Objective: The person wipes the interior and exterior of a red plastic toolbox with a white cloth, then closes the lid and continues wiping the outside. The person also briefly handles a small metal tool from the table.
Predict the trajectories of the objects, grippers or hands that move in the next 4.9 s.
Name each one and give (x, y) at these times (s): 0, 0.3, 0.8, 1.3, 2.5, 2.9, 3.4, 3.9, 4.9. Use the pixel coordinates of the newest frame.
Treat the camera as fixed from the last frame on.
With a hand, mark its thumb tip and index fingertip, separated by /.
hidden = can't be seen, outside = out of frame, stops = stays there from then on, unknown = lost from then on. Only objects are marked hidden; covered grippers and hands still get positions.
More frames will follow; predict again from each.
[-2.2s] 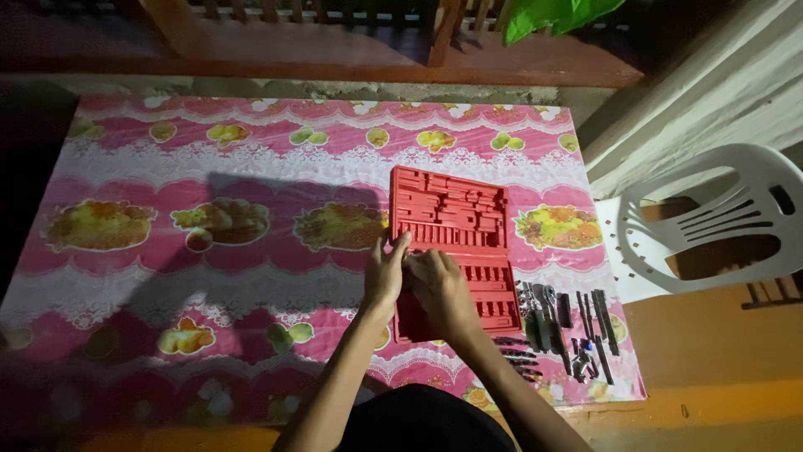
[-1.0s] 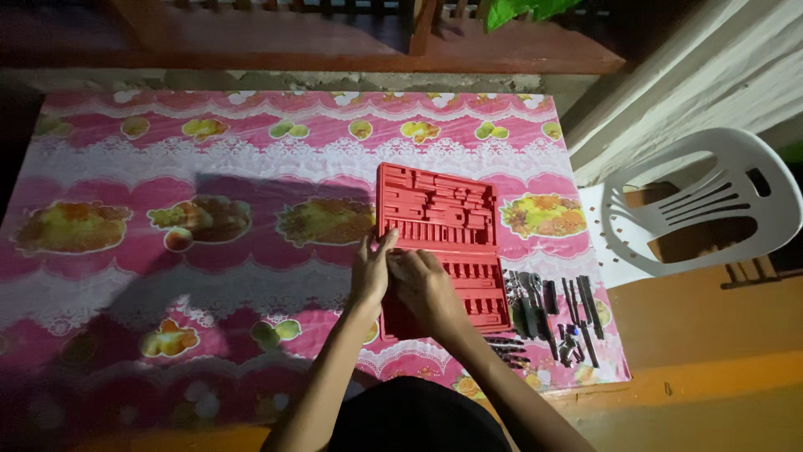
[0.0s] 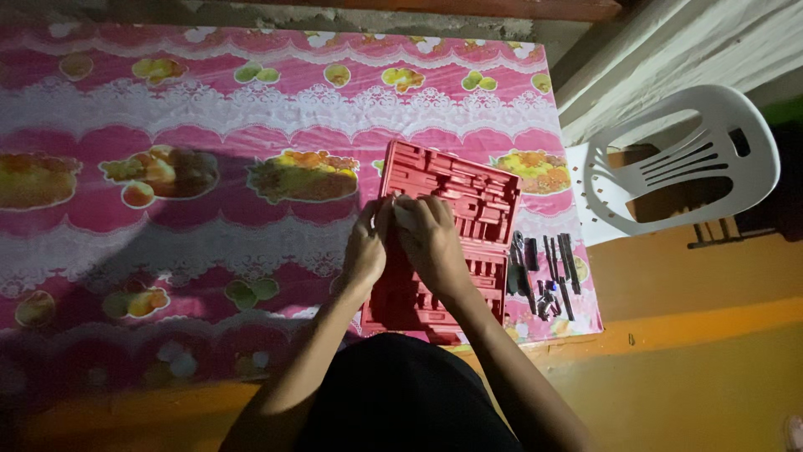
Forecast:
left hand: (385, 204)/(390, 203) (381, 201)/(389, 199) (379, 199)/(393, 201) (378, 196)/(389, 202) (378, 195)/(387, 200) (380, 195)/(385, 199) (372, 196)/(382, 200) (375, 197)/(380, 201) (363, 205)/(366, 201)
right hand: (399, 229)/(396, 204) (395, 222)/(391, 200) (398, 221)/(397, 210) (401, 219)/(397, 205) (402, 213)/(392, 200) (397, 209)/(396, 196) (399, 225)/(388, 206) (421, 216)/(406, 201) (406, 229)/(391, 219)

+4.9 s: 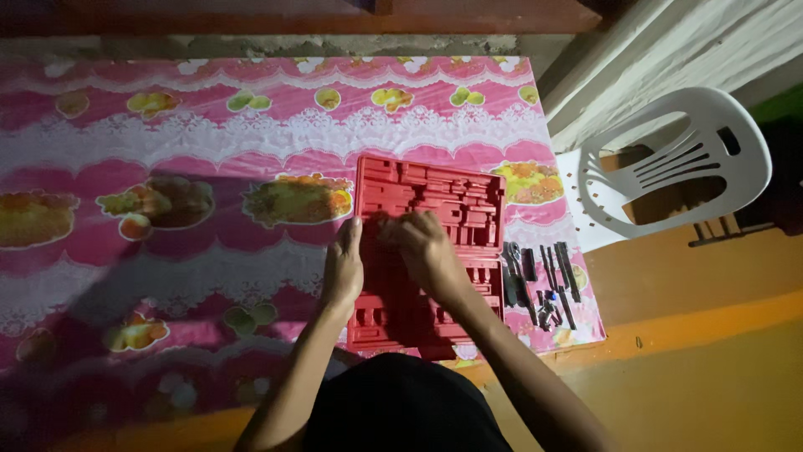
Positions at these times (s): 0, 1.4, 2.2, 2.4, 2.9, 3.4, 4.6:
red plastic toolbox: (428, 252) (433, 252) (418, 254) (414, 251) (411, 250) (408, 246) (410, 258)
small white cloth: (388, 227) (393, 230) (435, 219) (427, 230) (428, 227) (447, 218) (443, 216)
left hand: (355, 221)/(358, 217) (356, 221)/(363, 216) (343, 223)/(347, 217) (340, 219)/(340, 214) (337, 221)/(337, 215) (328, 220)/(339, 214) (346, 233)/(349, 228)
right hand: (398, 242)/(383, 233) (416, 247)/(389, 229) (447, 221)/(434, 215) (435, 227)/(422, 224) (436, 240)/(421, 231) (453, 229)/(446, 216) (447, 238)/(440, 224)

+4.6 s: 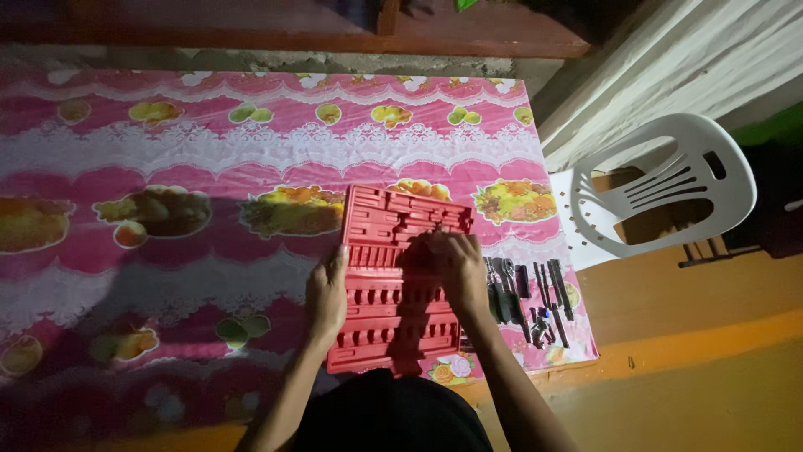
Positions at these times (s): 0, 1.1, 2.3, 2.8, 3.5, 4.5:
red plastic toolbox: (403, 276) (410, 280) (413, 288) (406, 288) (414, 276) (419, 282)
small white cloth: (437, 236) (450, 242) (477, 225) (470, 229) (434, 222) (438, 228)
right hand: (441, 257)/(434, 243) (459, 254)/(447, 246) (487, 230)/(485, 224) (475, 237)/(475, 232) (437, 252)/(427, 224) (431, 259)/(426, 232)

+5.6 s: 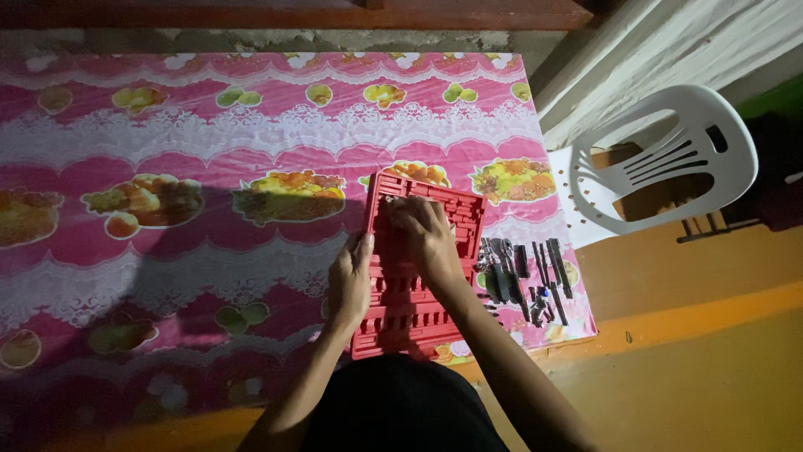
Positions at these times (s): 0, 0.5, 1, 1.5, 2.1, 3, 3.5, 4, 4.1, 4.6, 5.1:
red plastic toolbox: (419, 270) (420, 268) (420, 267) (416, 269) (416, 269) (397, 260) (392, 263) (394, 257) (396, 258) (404, 266) (407, 265)
small white cloth: (397, 207) (405, 212) (385, 220) (392, 216) (399, 218) (438, 200) (431, 195) (457, 195) (458, 197) (467, 205) (463, 210)
left hand: (368, 234)/(370, 230) (370, 237)/(374, 239) (371, 237)/(378, 235) (367, 241)/(366, 238) (374, 239)/(368, 240) (353, 235)/(353, 238) (372, 233)/(355, 223) (343, 231)/(347, 228) (347, 230)/(348, 238) (343, 241)/(348, 234) (342, 243)/(348, 236)
right hand: (406, 232)/(394, 212) (415, 237)/(405, 213) (390, 243)/(382, 229) (394, 241)/(384, 226) (396, 242)/(390, 226) (439, 218)/(442, 199) (431, 216)/(431, 198) (456, 212)/(462, 197) (454, 211)/(459, 200) (483, 207)/(483, 205) (458, 211)/(457, 216)

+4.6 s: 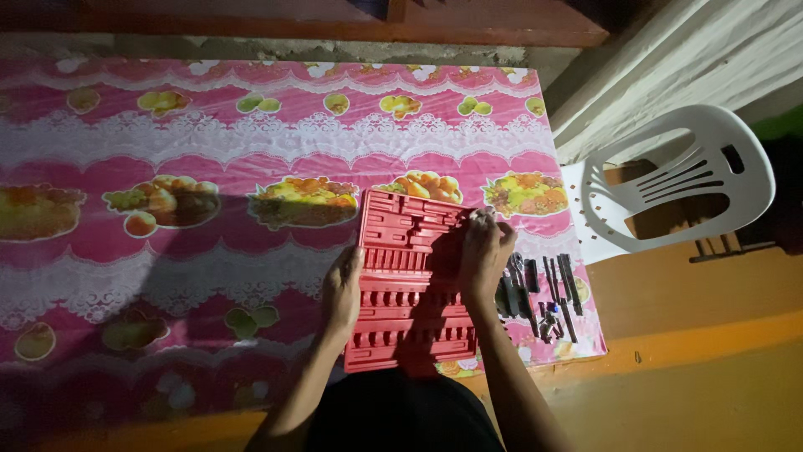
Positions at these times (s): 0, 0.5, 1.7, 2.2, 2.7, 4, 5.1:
red plastic toolbox: (415, 277) (418, 277) (416, 272) (415, 268) (417, 259) (423, 267) (413, 278)
small white cloth: (479, 218) (475, 223) (471, 207) (460, 228) (418, 227) (392, 247) (475, 225)
left hand: (355, 250)/(360, 243) (355, 253)/(361, 245) (347, 246)/(351, 237) (352, 244)/(356, 236) (350, 232)/(355, 228) (355, 235)/(362, 233) (355, 251)/(363, 248)
right hand: (495, 221)/(496, 218) (470, 224)/(469, 229) (464, 225)/(473, 209) (467, 246)/(460, 233) (426, 254)/(414, 229) (406, 281)/(388, 253) (469, 247)/(467, 242)

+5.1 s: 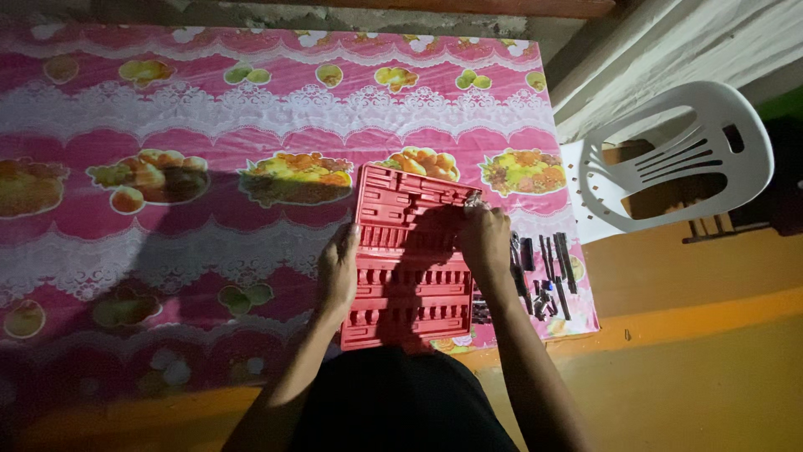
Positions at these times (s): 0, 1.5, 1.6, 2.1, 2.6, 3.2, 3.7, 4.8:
red plastic toolbox: (412, 256) (413, 250) (418, 251) (416, 255) (431, 255) (413, 252) (387, 252) (390, 228)
small white cloth: (474, 203) (391, 189) (390, 198) (396, 194) (400, 177) (452, 182) (457, 168) (437, 186)
left hand: (352, 229)/(360, 226) (362, 218)/(363, 237) (370, 211)/(370, 237) (372, 221)/(375, 225) (367, 215)/(373, 212) (350, 216)/(354, 243) (375, 239)/(352, 217) (360, 231)/(367, 205)
right hand: (468, 226)/(466, 221) (403, 217)/(387, 196) (390, 221)/(382, 200) (406, 228)/(388, 202) (410, 209)/(403, 184) (468, 222)/(446, 192) (462, 196)/(460, 174) (456, 213)/(440, 195)

